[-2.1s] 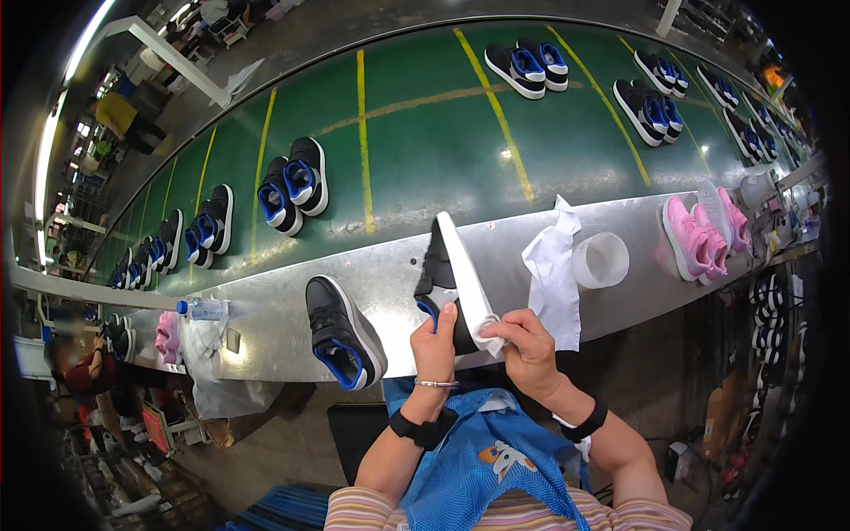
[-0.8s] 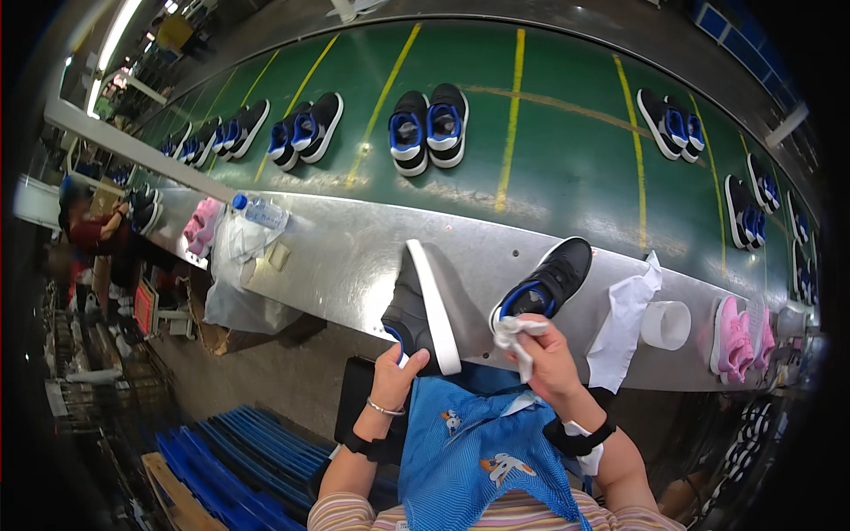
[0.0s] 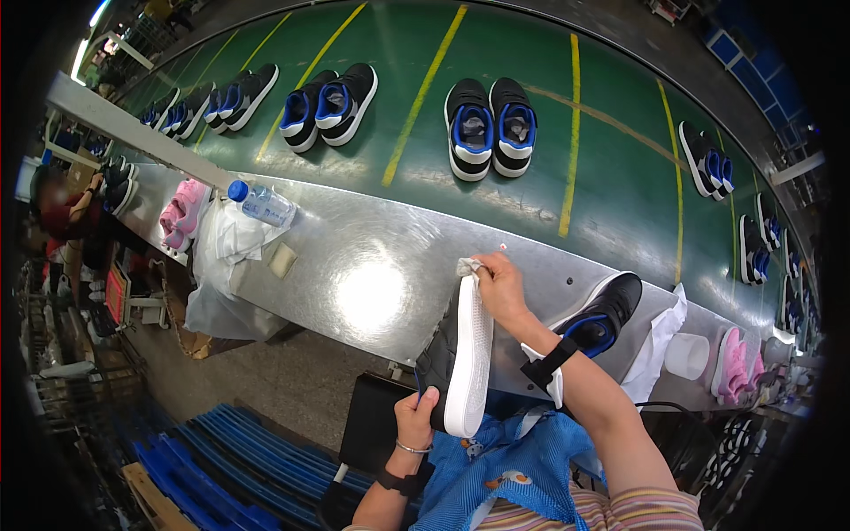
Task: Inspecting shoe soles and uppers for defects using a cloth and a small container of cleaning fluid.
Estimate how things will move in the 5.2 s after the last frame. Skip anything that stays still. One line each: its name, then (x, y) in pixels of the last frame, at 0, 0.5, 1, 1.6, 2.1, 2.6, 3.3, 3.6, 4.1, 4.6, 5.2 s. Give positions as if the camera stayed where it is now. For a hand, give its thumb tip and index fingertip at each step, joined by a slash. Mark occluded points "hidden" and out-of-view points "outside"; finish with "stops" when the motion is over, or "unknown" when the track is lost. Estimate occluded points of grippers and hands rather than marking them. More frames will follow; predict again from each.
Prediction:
small white wiping cloth: (467, 267) (465, 265) (454, 261) (464, 269) (471, 333) (474, 362) (492, 389) (534, 349) (493, 396) (577, 274) (631, 424)
black sneaker with blue lining: (456, 353) (436, 347) (420, 339) (412, 337) (437, 336) (476, 351) (485, 362) (482, 357) (491, 357) (531, 375) (584, 290)
left hand: (433, 390)/(441, 402) (389, 372)/(414, 365) (373, 372)/(397, 360) (364, 373)/(387, 361) (393, 356)/(415, 341) (432, 354)/(449, 350) (422, 347)/(450, 333) (401, 358)/(435, 335) (448, 377)/(460, 377) (477, 423)/(449, 419) (537, 359)/(552, 329)
right hand: (480, 268)/(474, 262) (470, 269)/(464, 264) (462, 268)/(455, 267) (469, 283)/(471, 282) (466, 354)/(461, 343) (482, 375)/(466, 370) (498, 391)/(492, 382) (534, 352)/(534, 346) (511, 382)/(488, 384) (577, 275)/(576, 264) (643, 420)/(641, 407)

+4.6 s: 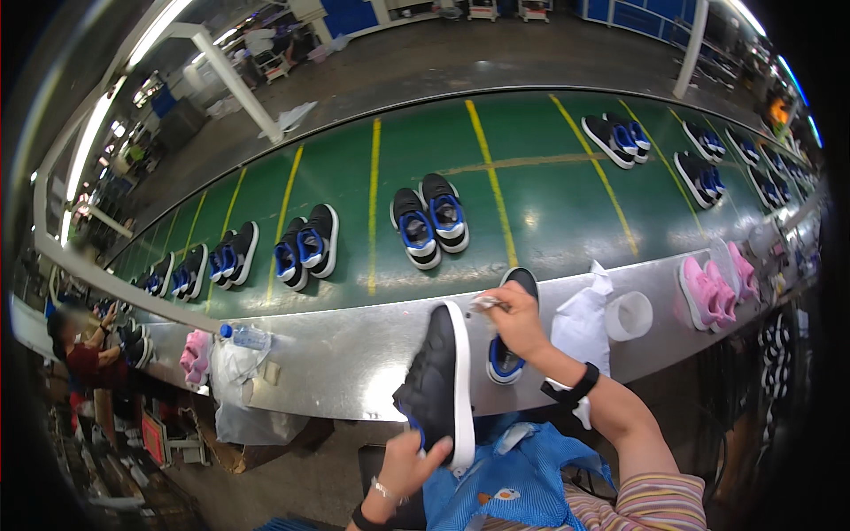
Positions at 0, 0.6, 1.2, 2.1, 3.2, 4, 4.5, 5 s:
small white wiping cloth: (483, 304) (617, 400) (639, 386) (652, 341) (663, 308) (496, 308) (504, 311) (509, 343)
black sneaker with blue lining: (509, 339) (546, 327) (582, 273) (636, 194) stops
black sneaker with blue lining: (440, 382) (493, 313) (532, 256) (605, 174) stops
black sneaker with blue lining: (445, 212) (445, 212) (445, 212) (486, 218) (508, 349) (500, 363) (488, 371) (482, 363)
black sneaker with blue lining: (414, 227) (414, 227) (414, 227) (453, 223) (438, 349) stops
left hand: (448, 442)/(428, 447) (504, 384)/(507, 356) (517, 328)/(520, 302) (502, 256)/(488, 230) (518, 388)/(501, 389) (500, 405)/(500, 419) (451, 403)/(473, 397) (451, 393)/(472, 384)
right hand: (484, 305)/(480, 297) (626, 392)/(620, 382) (660, 388)/(650, 371) (659, 340)/(658, 327) (665, 308)/(661, 301) (499, 306)/(496, 304) (514, 311)/(509, 308) (513, 351)/(506, 348)

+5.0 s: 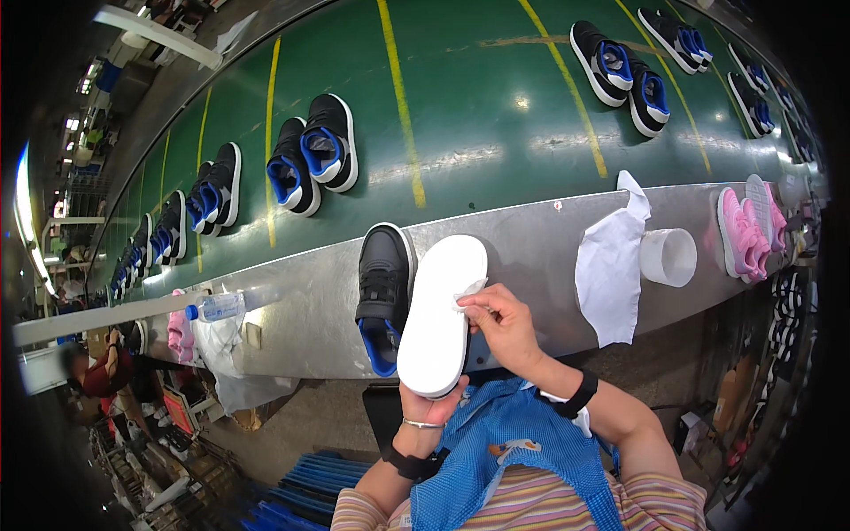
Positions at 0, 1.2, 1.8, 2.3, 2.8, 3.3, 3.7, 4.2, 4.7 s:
small white wiping cloth: (469, 296) (596, 314) (428, 392) (411, 400) (388, 267) (381, 265) (381, 300) (360, 415) (345, 395)
black sneaker with blue lining: (440, 316) (534, 273) (484, 288) stops
black sneaker with blue lining: (384, 297) (384, 297) (406, 343) (400, 345) (396, 348) (374, 343) (364, 338) (367, 325) (363, 308)
left hand: (406, 353)/(431, 339) (534, 338)/(517, 331) (397, 374)/(412, 377) (395, 381)/(410, 388) (389, 384)/(404, 389) (350, 380)/(369, 365) (348, 375)/(369, 359) (346, 366)/(367, 350) (341, 350)/(366, 336)
right hand: (474, 307)/(465, 302) (617, 312)/(607, 294) (444, 388)/(427, 385) (420, 391)/(410, 394) (392, 261)/(390, 261) (388, 261)/(384, 261) (387, 299)/(384, 298) (366, 395)/(360, 394) (354, 402)/(342, 396)

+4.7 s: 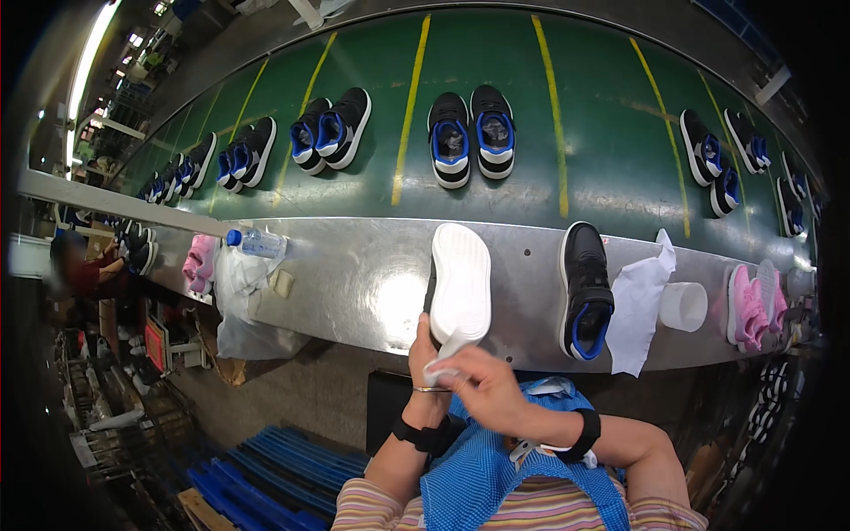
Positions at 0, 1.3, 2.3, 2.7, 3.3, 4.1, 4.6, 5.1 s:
small white wiping cloth: (445, 358) (636, 301) (647, 412) (678, 375) (671, 308) (669, 302) (506, 356) (501, 285)
black sneaker with blue lining: (586, 289) (586, 289) (610, 50) (629, 71) stops
black sneaker with blue lining: (457, 285) (499, 275) (566, 34) (597, 59) stops
black sneaker with blue lining: (493, 131) (493, 131) (493, 131) (493, 131) (464, 220) (477, 285) (481, 312) (483, 324)
black sneaker with blue lining: (449, 139) (449, 139) (449, 139) (449, 139) (428, 197) (419, 272) stops
left hand: (419, 321)/(445, 314) (498, 348)/(486, 328) (595, 83)/(588, 60) (508, 141)/(511, 117) (451, 282)/(449, 251) (484, 338)/(470, 336) (483, 355)/(481, 364) (484, 368)/(476, 374)
right hand: (453, 368)/(441, 359) (647, 289)/(638, 279) (652, 411)/(645, 403) (677, 379)/(677, 367) (676, 319)/(679, 312) (677, 303)/(676, 297) (521, 354)/(509, 347) (511, 287)/(500, 283)

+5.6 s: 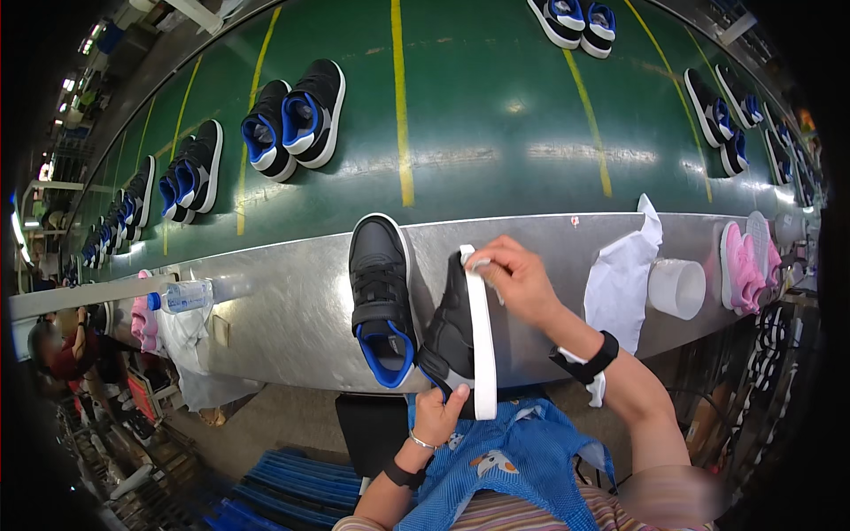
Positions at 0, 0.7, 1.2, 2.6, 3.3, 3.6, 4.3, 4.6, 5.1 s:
small white wiping cloth: (478, 265) (458, 283) (513, 249) hidden (722, 338) (685, 336) (705, 303) (667, 330) (540, 377)
black sneaker with blue lining: (461, 332) (463, 344) (451, 356) (750, 349) (732, 319) (706, 272) (640, 250) (633, 258) (633, 258)
black sneaker with blue lining: (382, 300) (382, 300) (382, 300) (382, 300) (382, 300) (382, 300) (382, 300) (505, 271) (521, 334)
left hand: (467, 386)/(460, 395) (432, 380)/(443, 389) (438, 411)/(428, 370) (743, 350)/(742, 334) (715, 320)/(710, 309) (684, 298)/(663, 304) (621, 308)/(612, 291) (530, 331)/(514, 331) (515, 369)/(517, 377)
right hand: (485, 270)/(473, 266) (470, 282)/(460, 275) (505, 253)/(495, 244) (761, 346)/(762, 342) (718, 338)/(725, 335) (688, 331)/(687, 324) (710, 306)/(709, 292) (676, 333)/(676, 316) (556, 372)/(546, 373)

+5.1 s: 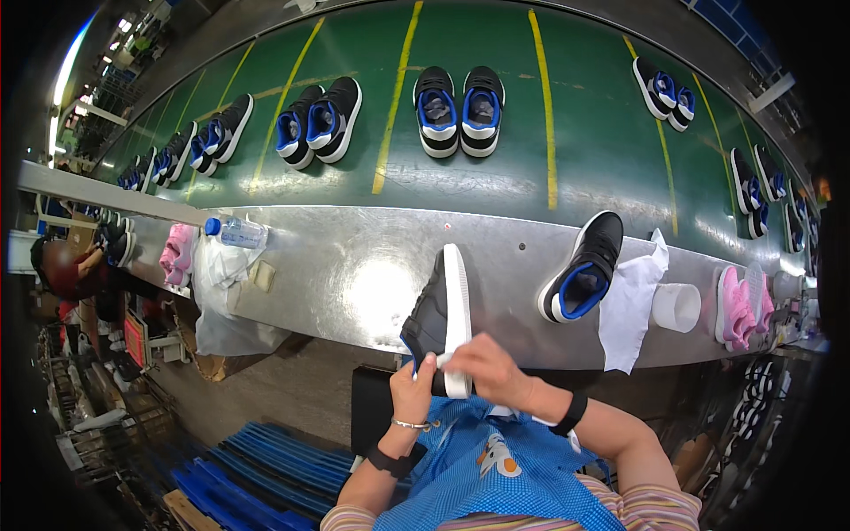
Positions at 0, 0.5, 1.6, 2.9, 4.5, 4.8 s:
small white wiping cloth: (448, 364) (459, 249) (446, 315) (446, 400) (559, 306) (631, 395)
black sneaker with blue lining: (583, 267) (583, 267) (583, 267) (583, 267) (583, 267) (562, 272)
black sneaker with blue lining: (440, 319) (429, 316) (423, 320) (429, 340) (456, 251) (501, 240)
left hand: (432, 355)/(438, 366) (415, 358)/(420, 365) (384, 350)/(404, 339) (390, 343)/(416, 335) (439, 311)/(411, 315) (495, 333)/(505, 297)
right hand: (469, 364)/(453, 360) (470, 253)/(460, 246) (459, 325)/(444, 314) (471, 388)/(452, 392) (568, 312)/(569, 286) (638, 389)/(641, 376)

